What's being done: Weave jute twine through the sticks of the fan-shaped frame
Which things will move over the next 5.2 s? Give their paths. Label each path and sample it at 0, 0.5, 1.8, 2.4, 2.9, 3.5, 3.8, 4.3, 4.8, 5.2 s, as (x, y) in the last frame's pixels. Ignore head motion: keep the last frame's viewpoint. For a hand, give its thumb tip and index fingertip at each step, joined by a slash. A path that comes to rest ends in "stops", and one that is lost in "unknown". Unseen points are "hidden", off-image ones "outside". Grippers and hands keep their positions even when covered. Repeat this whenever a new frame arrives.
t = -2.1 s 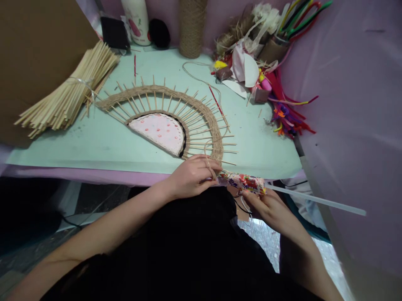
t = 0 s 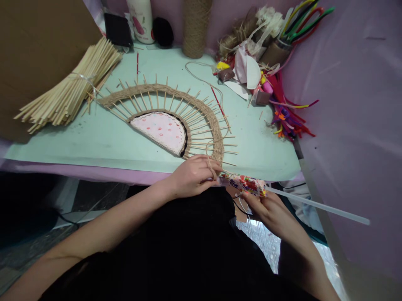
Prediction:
colorful patterned hot glue gun: (247, 185) (290, 149) (275, 141) stops
strand of jute twine: (210, 159) (208, 156) (226, 155) (233, 160) (230, 157) (232, 162) (233, 163) (239, 167) (233, 150) (234, 151)
left hand: (218, 181)/(217, 182) (217, 178)/(217, 180) (233, 173)/(229, 172) (229, 160)/(231, 163) (229, 154)/(231, 157) (211, 175)/(222, 173) (212, 175)/(221, 174) (213, 176)/(221, 175) (207, 173)/(222, 171) (212, 173)/(222, 170)
right hand: (242, 191)/(234, 194) (282, 160)/(279, 155) (233, 180)/(226, 177) (241, 170)/(227, 168) (234, 164)/(229, 167) (228, 165)/(230, 167) (233, 167)/(232, 168) (240, 168)/(241, 172) (231, 152)/(231, 156) (234, 152)/(234, 156)

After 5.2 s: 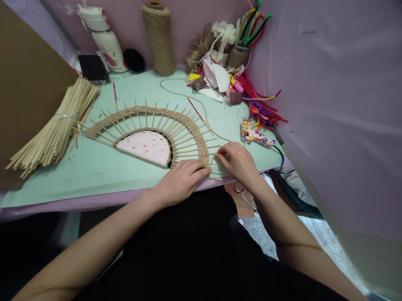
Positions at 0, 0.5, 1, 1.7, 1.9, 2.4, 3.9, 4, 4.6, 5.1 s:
strand of jute twine: (217, 152) (217, 155) (219, 157) (223, 169) (221, 171) (221, 174) (230, 170) (231, 169) (227, 163) (217, 152)
left hand: (200, 178)/(210, 173) (199, 179)/(208, 175) (184, 178)/(192, 174) (199, 179)/(207, 172) (199, 179)/(206, 171) (198, 176)/(206, 170) (194, 187)/(209, 181) (195, 187)/(209, 181) (192, 184)/(208, 175) (190, 186)/(205, 174)
right hand: (218, 154)/(219, 157) (216, 158)/(218, 160) (219, 169)/(218, 165) (217, 183)/(218, 179) (215, 181)/(215, 178) (213, 182)/(213, 183) (231, 169)/(232, 172) (231, 169)/(232, 172) (225, 164)/(228, 167) (215, 153)/(218, 156)

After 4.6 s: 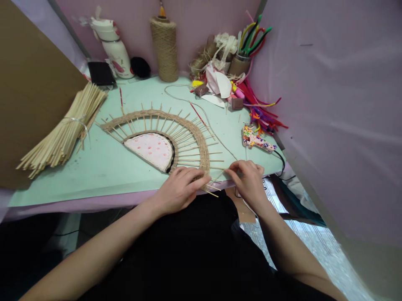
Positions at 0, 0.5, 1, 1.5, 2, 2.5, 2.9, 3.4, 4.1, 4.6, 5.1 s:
strand of jute twine: (229, 167) (218, 156) (212, 148) (213, 147) (215, 149) (218, 151) (226, 163) (223, 169) (217, 161) (218, 160) (204, 144)
left hand: (194, 187)/(210, 179) (192, 190)/(207, 178) (195, 182)/(211, 174) (199, 169)/(210, 165) (200, 162)/(209, 158) (204, 160)/(209, 162) (196, 172)/(206, 174) (193, 178)/(204, 182) (191, 180)/(203, 184) (186, 183)/(195, 191) (185, 182)/(195, 188)
right hand: (227, 168)/(230, 171) (217, 157)/(220, 160) (211, 148)/(213, 151) (211, 147)/(214, 150) (212, 149)/(217, 152) (218, 151)/(219, 156) (229, 164)/(228, 168) (225, 169)/(229, 174) (218, 158)/(223, 161) (219, 159)/(222, 161) (208, 146)/(208, 149)

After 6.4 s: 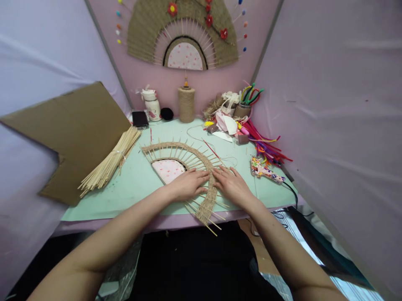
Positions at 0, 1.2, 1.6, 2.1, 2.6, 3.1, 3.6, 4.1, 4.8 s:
left hand: (208, 191)/(211, 179) (207, 192)/(211, 186) (206, 186)/(212, 178) (201, 178)/(206, 168) (201, 178)/(207, 168) (198, 168)/(201, 159) (193, 167)/(193, 162) stops
right hand: (214, 183)/(210, 173) (218, 205)/(212, 203) (229, 184)/(222, 178) (213, 171)/(207, 169) (208, 163)/(200, 160) (204, 156)/(195, 152) (199, 150)/(192, 146) (189, 151)/(183, 144) (175, 146)/(171, 143)

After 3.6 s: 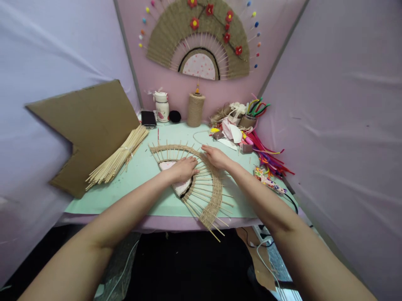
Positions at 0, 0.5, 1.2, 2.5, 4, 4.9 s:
strand of jute twine: (199, 136) (199, 136) (199, 136) (199, 136) (228, 169) (225, 178)
left hand: (199, 170)/(198, 165) (199, 171)/(199, 164) (198, 170)/(197, 165) (198, 169)/(196, 158) (205, 176)/(203, 162) (214, 188)/(222, 187)
right hand: (205, 154)/(198, 149) (196, 154)/(190, 146) (182, 148)/(178, 145) (210, 160)/(205, 152) (230, 169)/(225, 165) (229, 181)/(227, 180)

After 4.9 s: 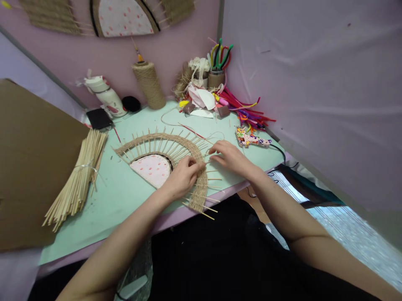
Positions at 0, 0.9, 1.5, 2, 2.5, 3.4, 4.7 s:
fan-shaped stick frame with woven jute: (165, 163) (167, 163) (165, 168) (164, 171) (167, 172) stops
strand of jute twine: (209, 154) (205, 154) (214, 161) (209, 168) (216, 192) (212, 186) (214, 183)
left hand: (198, 171)/(206, 166) (185, 185)/(199, 184) (191, 182)/(202, 176) (181, 195)/(197, 195) (182, 204)/(200, 204) (186, 207)/(199, 207) (186, 202)/(200, 200)
right hand: (211, 157)/(209, 156) (207, 157)/(207, 159) (213, 159)/(217, 160) (210, 169)/(216, 171) (217, 192)/(225, 198) (214, 185)/(222, 192) (215, 182)/(221, 187)

